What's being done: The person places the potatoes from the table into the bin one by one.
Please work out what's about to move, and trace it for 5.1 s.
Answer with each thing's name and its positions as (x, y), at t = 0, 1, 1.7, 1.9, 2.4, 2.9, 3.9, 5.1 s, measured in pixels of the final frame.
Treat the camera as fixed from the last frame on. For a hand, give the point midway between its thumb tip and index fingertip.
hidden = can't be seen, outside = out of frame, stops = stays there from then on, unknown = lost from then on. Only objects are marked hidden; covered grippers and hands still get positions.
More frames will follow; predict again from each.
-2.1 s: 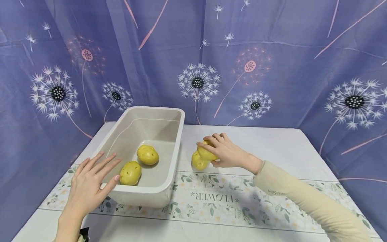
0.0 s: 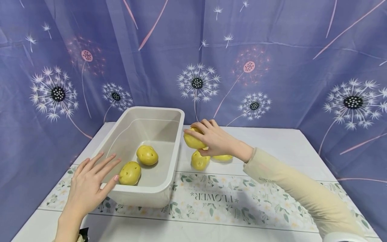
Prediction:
yellow potato: (195, 138) (186, 132) (178, 129) (176, 129) (172, 126) (168, 122) (161, 119) (157, 120)
right hand: (194, 141) (184, 135) (176, 132) (174, 132) (170, 129) (167, 126) (161, 122) (157, 122)

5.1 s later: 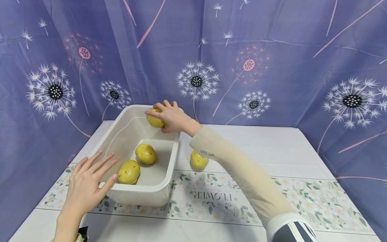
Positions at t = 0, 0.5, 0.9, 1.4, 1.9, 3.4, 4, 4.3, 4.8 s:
yellow potato: (156, 118) (157, 118) (158, 118) (161, 119) (171, 142) stops
right hand: (156, 121) (157, 120) (158, 120) (160, 120) (162, 119) (171, 124) (174, 128) (176, 130) (183, 133)

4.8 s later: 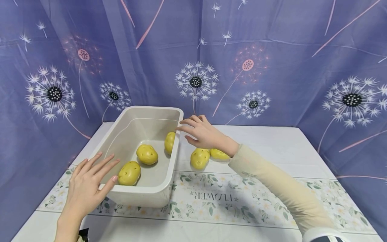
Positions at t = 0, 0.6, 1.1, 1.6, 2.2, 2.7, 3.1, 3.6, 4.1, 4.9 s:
right hand: (183, 134) (189, 138) (193, 141) (195, 145) (197, 149) (197, 152) (197, 155) (197, 157) (196, 159) (195, 162)

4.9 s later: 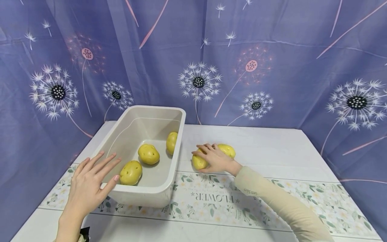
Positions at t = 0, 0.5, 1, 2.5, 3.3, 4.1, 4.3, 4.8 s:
yellow potato: (201, 159) (201, 160) (201, 159) (204, 155) (205, 150) (207, 147) (206, 146) (205, 144)
right hand: (197, 162) (197, 163) (198, 163) (201, 158) (202, 155) (203, 150) stops

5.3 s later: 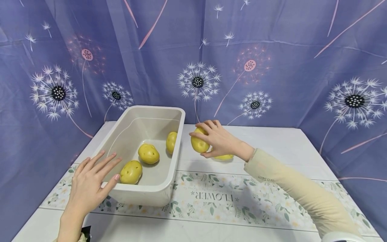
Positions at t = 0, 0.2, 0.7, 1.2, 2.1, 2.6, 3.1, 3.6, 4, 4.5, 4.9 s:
yellow potato: (200, 141) (199, 139) (194, 133) (191, 129) (182, 126) (177, 125) (173, 125) (169, 124) (165, 124) stops
right hand: (198, 145) (196, 143) (191, 138) (187, 133) (178, 131) (174, 130) (169, 130) (165, 129) (162, 128) (160, 127) (159, 128)

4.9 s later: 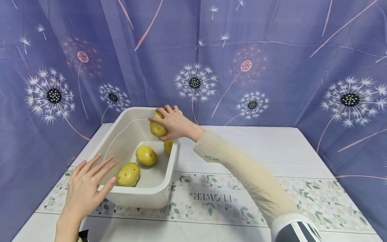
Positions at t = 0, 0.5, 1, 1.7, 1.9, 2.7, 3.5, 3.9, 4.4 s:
yellow potato: (159, 124) (157, 123) (156, 121) (156, 121) (147, 142) stops
right hand: (156, 129) (154, 128) (153, 124) (152, 122) (153, 120) (161, 122) (165, 128) (167, 129) (172, 132)

